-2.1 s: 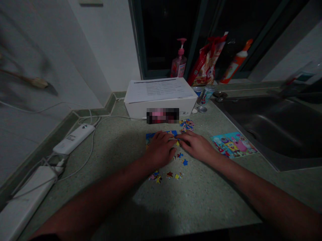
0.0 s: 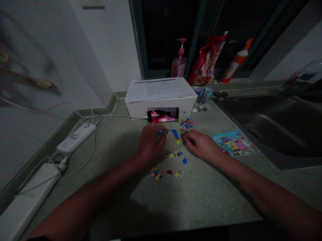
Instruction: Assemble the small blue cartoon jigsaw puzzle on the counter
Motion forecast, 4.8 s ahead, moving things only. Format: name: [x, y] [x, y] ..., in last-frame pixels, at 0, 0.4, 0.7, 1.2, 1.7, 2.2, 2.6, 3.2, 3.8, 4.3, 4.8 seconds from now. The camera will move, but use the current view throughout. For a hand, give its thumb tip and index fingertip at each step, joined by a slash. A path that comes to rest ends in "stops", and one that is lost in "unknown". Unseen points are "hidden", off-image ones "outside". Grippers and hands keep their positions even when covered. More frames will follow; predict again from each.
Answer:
yellow jigsaw corner piece: [172, 155] [172, 155] [172, 155] [173, 158] [173, 158] [170, 153] [171, 153] [168, 157] [167, 158] [168, 159] [180, 142]
left hand: [163, 131]/[167, 132] [151, 137]/[153, 137] [154, 149]/[156, 149] [157, 154]/[161, 153] [159, 156]/[163, 154] [162, 162]/[166, 160] [161, 159]/[165, 157] [164, 160]/[165, 157] [164, 157]/[164, 161] [164, 157]/[164, 160] [156, 150]/[158, 151]
right hand: [187, 140]/[183, 141] [185, 144]/[183, 146] [177, 155]/[174, 153] [178, 158]/[175, 158] [178, 159]/[176, 158] [179, 158]/[178, 160] [175, 154]/[175, 153] [173, 156]/[172, 158] [172, 162]/[167, 157] [172, 162]/[168, 157] [183, 145]/[181, 142]

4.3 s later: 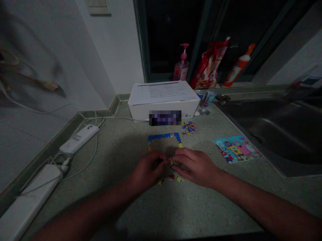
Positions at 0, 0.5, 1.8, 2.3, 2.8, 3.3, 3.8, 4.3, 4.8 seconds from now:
yellow jigsaw corner piece: [171, 163] [182, 146] [182, 148] stops
left hand: [166, 161]/[167, 164] [158, 154]/[160, 154] stops
right hand: [174, 166]/[170, 161] [185, 148]/[184, 145] [186, 152]/[185, 149] [186, 152]/[184, 150] [186, 152]/[181, 148] [186, 152]/[181, 147] [185, 152]/[181, 148] [185, 151]/[184, 153] [187, 148]/[185, 151]

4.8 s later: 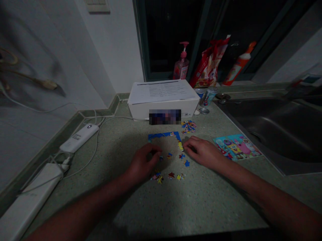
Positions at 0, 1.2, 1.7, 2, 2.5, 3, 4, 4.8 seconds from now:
left hand: [159, 153]/[160, 153] [160, 155]/[162, 156] [162, 158]/[164, 159] [162, 159]/[164, 160] [161, 158]/[164, 159] [160, 157]/[163, 156] [161, 161]/[165, 161] [163, 164]/[165, 167]
right hand: [187, 147]/[185, 150] [186, 152]/[187, 155] [186, 167]/[183, 169] [187, 164]/[184, 167] [189, 156]/[184, 156] [188, 156]/[187, 159] [186, 159]/[181, 159] [185, 159]/[182, 160]

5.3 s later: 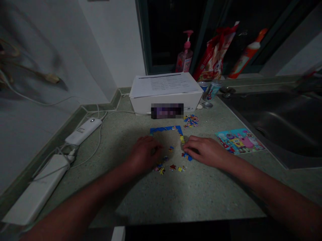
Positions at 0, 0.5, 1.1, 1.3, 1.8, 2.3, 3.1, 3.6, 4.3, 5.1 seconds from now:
yellow patterned jigsaw piece: [162, 171] [162, 171] [162, 171] [164, 169] [168, 164] [172, 158] [174, 159] [174, 157] [166, 145] [176, 143]
right hand: [186, 149]/[184, 151] [187, 148]/[185, 151] [194, 135]/[188, 136] [193, 136]/[188, 137] [186, 144]/[181, 144] [176, 160]/[176, 158] [177, 161]/[174, 157] [177, 160]/[175, 157] [173, 172]/[169, 163] [190, 143]/[187, 144]

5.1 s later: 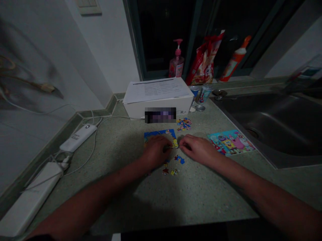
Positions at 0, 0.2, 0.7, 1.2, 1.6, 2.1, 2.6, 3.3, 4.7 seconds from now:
left hand: [168, 149]/[172, 148] [169, 148]/[172, 147] [170, 149]/[173, 149] [170, 149]/[174, 149] [170, 149]/[174, 149] [155, 134]/[160, 133] [153, 158]/[154, 161] [158, 164]/[160, 165] [157, 164]/[159, 164]

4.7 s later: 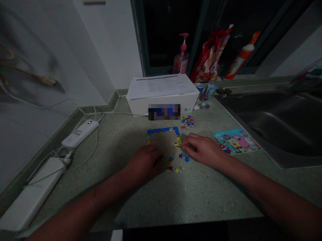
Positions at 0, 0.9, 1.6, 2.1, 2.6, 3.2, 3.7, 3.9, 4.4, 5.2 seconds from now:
yellow and white jigsaw piece: [179, 169] [178, 170] [173, 162] [173, 164] hidden hidden [169, 147] [173, 145] stops
left hand: [161, 161]/[163, 162] [169, 171]/[168, 169] [170, 164]/[170, 164] [170, 163]/[171, 164] [173, 165]/[176, 159] [170, 162]/[174, 157] [167, 152]/[169, 147] [170, 149]/[174, 145] [172, 148]/[175, 144] [172, 147]/[176, 143]
right hand: [185, 147]/[183, 150] [184, 170]/[182, 172] [176, 164]/[176, 164] [175, 165]/[176, 165] [175, 161]/[180, 163] [176, 157]/[179, 160] [185, 143]/[184, 145] stops

